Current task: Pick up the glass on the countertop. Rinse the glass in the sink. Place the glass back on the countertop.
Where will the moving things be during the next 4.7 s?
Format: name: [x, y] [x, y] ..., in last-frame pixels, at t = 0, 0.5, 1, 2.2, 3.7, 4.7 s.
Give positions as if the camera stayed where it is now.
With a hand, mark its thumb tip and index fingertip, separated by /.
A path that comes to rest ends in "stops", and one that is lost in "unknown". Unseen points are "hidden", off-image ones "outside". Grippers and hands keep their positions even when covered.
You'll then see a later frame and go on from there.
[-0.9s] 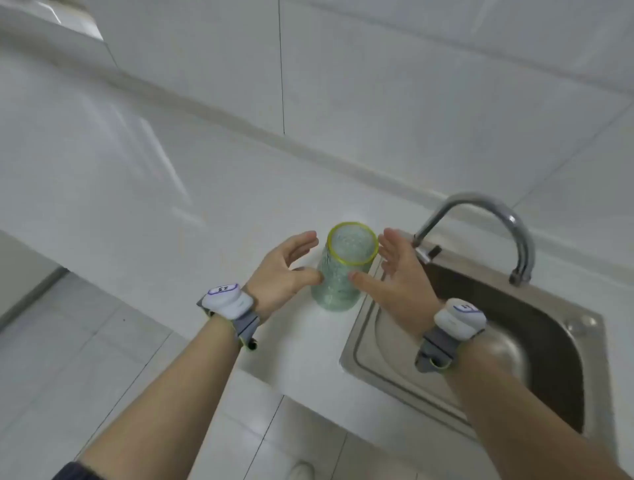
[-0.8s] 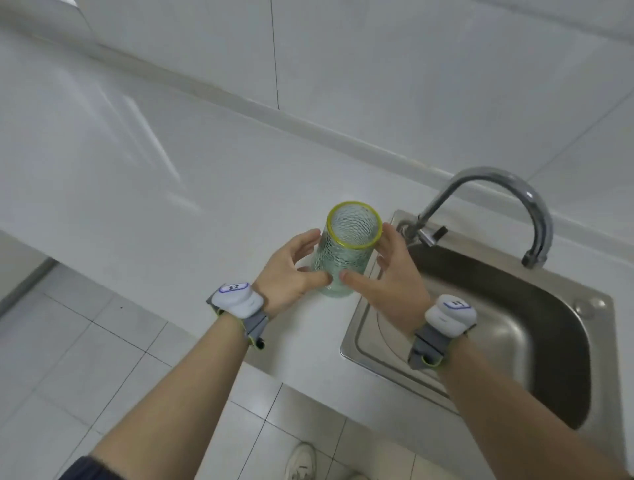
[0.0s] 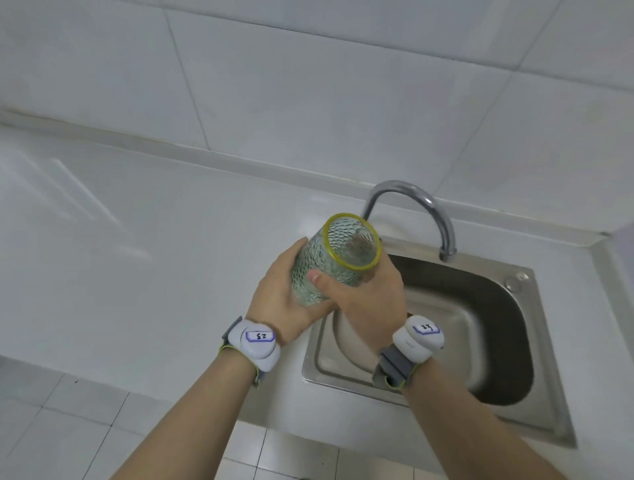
green textured glass with yellow rim: [336, 257] [438, 302] [457, 315] [466, 325] [270, 287] [264, 272]
left hand: [339, 300]/[314, 242] [414, 343]/[410, 269] [429, 339]/[444, 276] [446, 348]/[450, 294] [274, 321]/[256, 272] [264, 300]/[253, 264]
right hand: [312, 277]/[343, 243] [433, 309]/[431, 296] [475, 317]/[447, 302] [481, 322]/[446, 311] [250, 318]/[267, 271] [248, 297]/[261, 253]

